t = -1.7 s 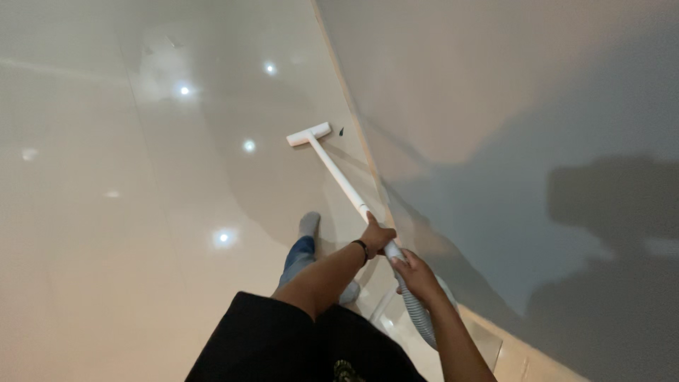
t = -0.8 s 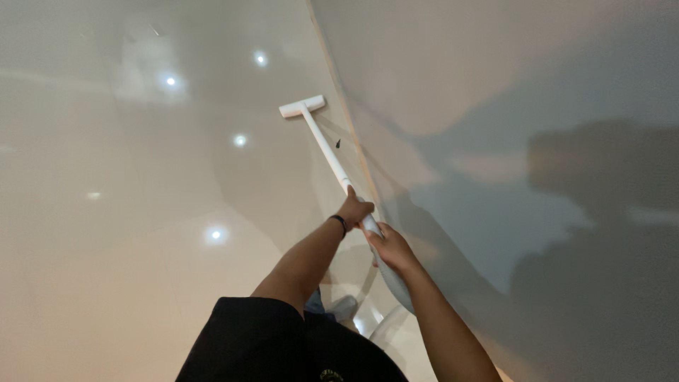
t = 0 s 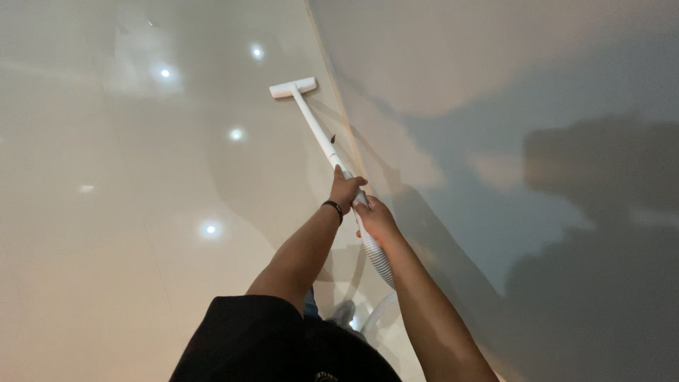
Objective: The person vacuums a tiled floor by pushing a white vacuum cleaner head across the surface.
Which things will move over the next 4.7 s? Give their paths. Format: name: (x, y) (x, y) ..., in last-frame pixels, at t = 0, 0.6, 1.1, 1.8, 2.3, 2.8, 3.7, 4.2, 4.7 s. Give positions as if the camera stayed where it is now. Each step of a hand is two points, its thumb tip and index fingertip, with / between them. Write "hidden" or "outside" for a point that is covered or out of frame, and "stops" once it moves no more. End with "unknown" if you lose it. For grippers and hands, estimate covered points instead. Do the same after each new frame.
white vacuum cleaner wand with floor head and hose: (331, 155) (323, 154) (312, 128) (336, 150) (356, 172) (348, 169) (349, 170) (363, 199) (357, 158)
left hand: (363, 183)/(339, 166) (352, 185)/(338, 172) (335, 154)/(318, 144) (357, 177)/(343, 161) (380, 201)/(365, 184) (371, 201)/(358, 185) (371, 195)/(354, 180) (385, 230)/(385, 217) (374, 179)/(361, 165)
right hand: (355, 202)/(358, 201) (342, 201)/(348, 198) (330, 164)/(331, 168) (353, 195)/(355, 192) (375, 219)/(375, 219) (368, 217)/(370, 215) (378, 234)/(382, 230) (396, 282)/(405, 257) (392, 252)/(401, 211)

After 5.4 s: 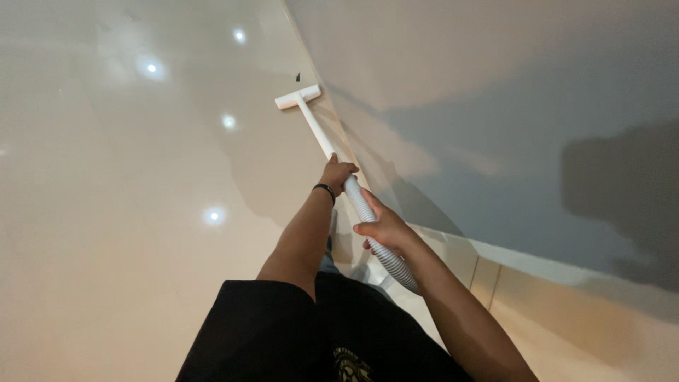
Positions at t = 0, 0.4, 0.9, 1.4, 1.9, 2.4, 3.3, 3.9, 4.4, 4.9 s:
white vacuum cleaner wand with floor head and hose: (326, 145) (339, 178) (341, 183) (341, 152) (347, 191) (374, 227) (320, 174) (349, 230) (368, 248) (313, 202)
left hand: (355, 172)/(332, 157) (372, 203)/(350, 186) (370, 202)/(353, 192) (363, 178)/(348, 167) (371, 215)/(353, 200) (404, 254)/(378, 238) (339, 201)/(324, 186) (370, 256)/(361, 240) (392, 275)/(384, 258) (334, 221)/(328, 207)
right hand: (355, 232)/(364, 190) (372, 269)/(380, 224) (372, 261)/(379, 221) (358, 222)/(369, 189) (372, 269)/(379, 231) (424, 312)/(418, 270) (333, 247)/(341, 214) (382, 315)/(378, 274) (412, 343)/(402, 298) (346, 280)/(342, 243)

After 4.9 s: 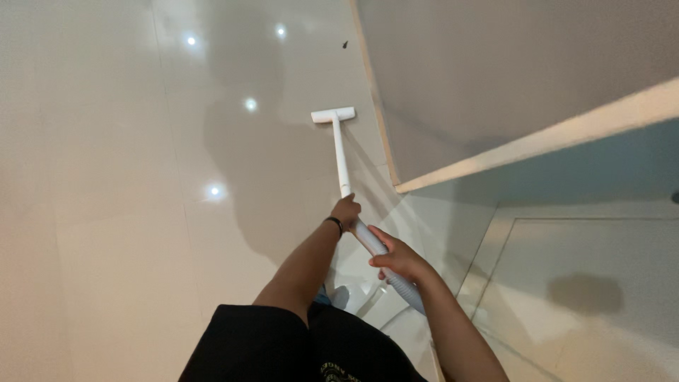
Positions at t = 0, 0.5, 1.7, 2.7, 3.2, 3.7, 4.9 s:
white vacuum cleaner wand with floor head and hose: (344, 181) (344, 205) (329, 206) (324, 224) (328, 228) (297, 207) (300, 208)
left hand: (360, 205)/(355, 190) (362, 230)/(356, 214) (349, 227)/(341, 210) (357, 243)/(337, 228) (357, 244)/(334, 231) (324, 225)/(303, 217) (324, 229)/(304, 216)
right hand: (372, 264)/(370, 227) (374, 295)/(375, 254) (382, 279)/(368, 244) (379, 301)/(369, 264) (391, 300)/(373, 264) (344, 272)/(338, 239) (346, 277)/(336, 246)

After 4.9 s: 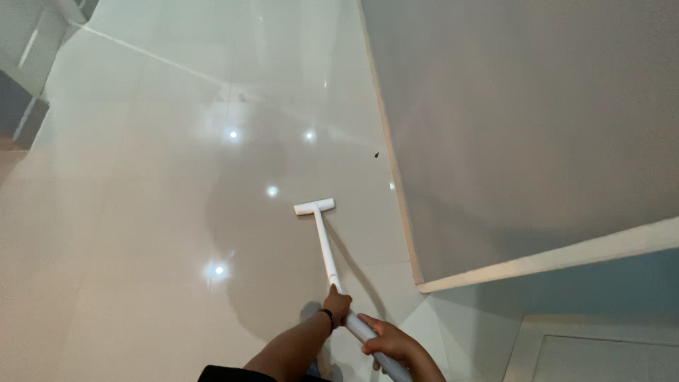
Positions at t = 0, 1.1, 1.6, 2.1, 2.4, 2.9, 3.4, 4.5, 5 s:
white vacuum cleaner wand with floor head and hose: (331, 272) (306, 242) (299, 231) (312, 271) (320, 286) (290, 265) (252, 225) (299, 293) (261, 264)
left hand: (349, 297)/(332, 282) (324, 263)/(308, 255) (309, 252)/(302, 244) (329, 296)/(314, 289) (343, 308)/(332, 311) (307, 287)/(291, 285) (265, 248)/(258, 242) (321, 317)/(316, 301) (279, 285)/(278, 273)
right hand: (366, 348)/(359, 316) (336, 304)/(332, 278) (318, 291)/(319, 266) (350, 341)/(339, 311) (370, 356)/(352, 326) (329, 321)/(317, 297) (270, 281)/(274, 259) (358, 354)/(342, 328) (306, 315)/(299, 298)

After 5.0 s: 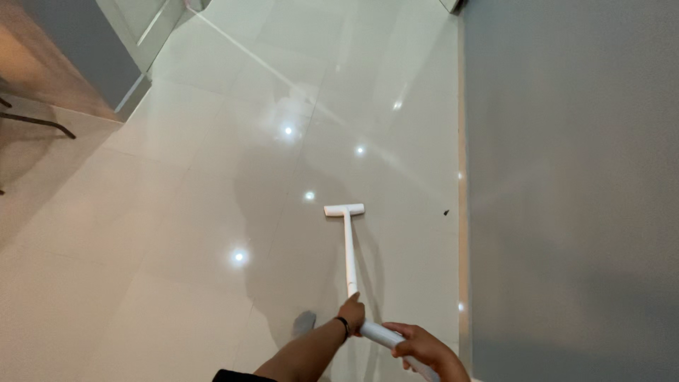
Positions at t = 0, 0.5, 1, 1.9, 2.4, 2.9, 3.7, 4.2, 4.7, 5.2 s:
white vacuum cleaner wand with floor head and hose: (351, 279) (332, 235) (348, 271) (367, 284) (323, 232) (320, 242) (357, 305) (320, 252) (296, 219) (309, 249)
left hand: (360, 304)/(358, 289) (338, 257)/(336, 248) (358, 299)/(353, 285) (380, 310)/(373, 295) (325, 258)/(325, 243) (324, 268)/(321, 255) (372, 335)/(358, 315) (330, 275)/(327, 270) (298, 247)/(300, 239) (321, 275)/(312, 259)
right hand: (395, 353)/(384, 328) (350, 303)/(351, 279) (381, 349)/(376, 323) (424, 359)/(408, 332) (346, 297)/(345, 275) (338, 309)/(339, 288) outside/(401, 359) (353, 322)/(348, 299) (307, 282)/(313, 266) (322, 315)/(329, 296)

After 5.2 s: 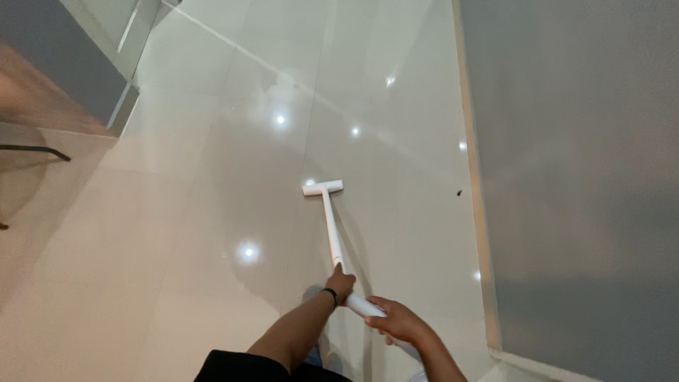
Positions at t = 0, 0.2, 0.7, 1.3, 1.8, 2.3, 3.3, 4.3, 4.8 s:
white vacuum cleaner wand with floor head and hose: (336, 254) (356, 276) (359, 283) (307, 221) (296, 226) (324, 272) (277, 212) (301, 266) (287, 250)
left hand: (350, 277)/(336, 261) (370, 301)/(354, 284) (372, 306)/(356, 294) (316, 243)/(312, 239) (307, 247)/(296, 234) (342, 294)/(328, 280) (289, 235)/(281, 223) (320, 285)/(306, 275) (304, 268)/(292, 259)
right hand: (368, 322)/(368, 299) (401, 349)/(394, 324) (416, 346)/(403, 325) (337, 274)/(336, 261) (317, 279)/(319, 267) (375, 329)/(365, 313) (300, 259)/(301, 251) (347, 314)/(338, 301) (329, 298)/(326, 284)

